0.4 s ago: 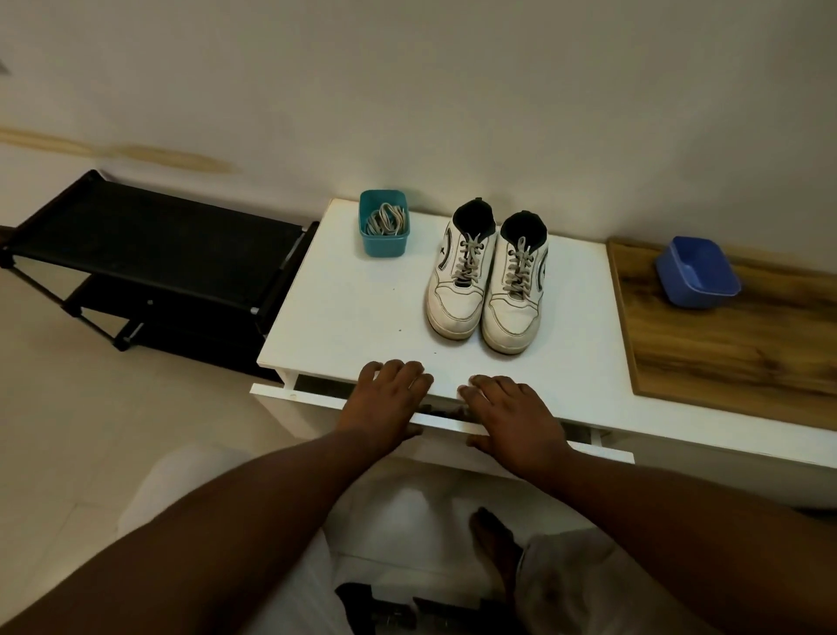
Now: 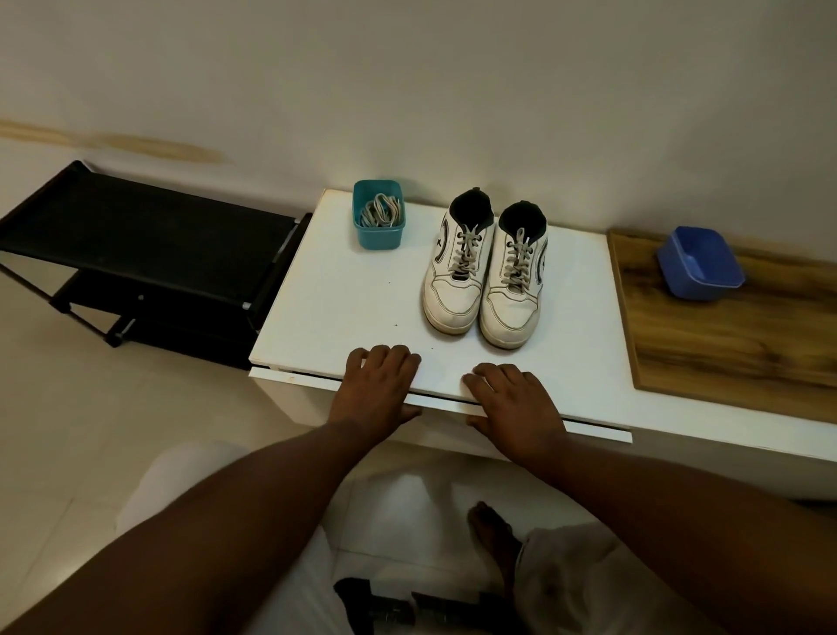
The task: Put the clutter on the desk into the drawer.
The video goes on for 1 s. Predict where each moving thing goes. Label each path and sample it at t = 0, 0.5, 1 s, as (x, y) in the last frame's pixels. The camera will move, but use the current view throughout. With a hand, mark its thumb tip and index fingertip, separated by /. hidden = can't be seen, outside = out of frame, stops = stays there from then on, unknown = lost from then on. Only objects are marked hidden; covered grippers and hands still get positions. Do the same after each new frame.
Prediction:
left hand: (418, 413)/(409, 362) (418, 399)/(408, 358) (463, 350)/(435, 300)
right hand: (474, 430)/(474, 384) (475, 415)/(472, 380) (477, 354)/(494, 321)

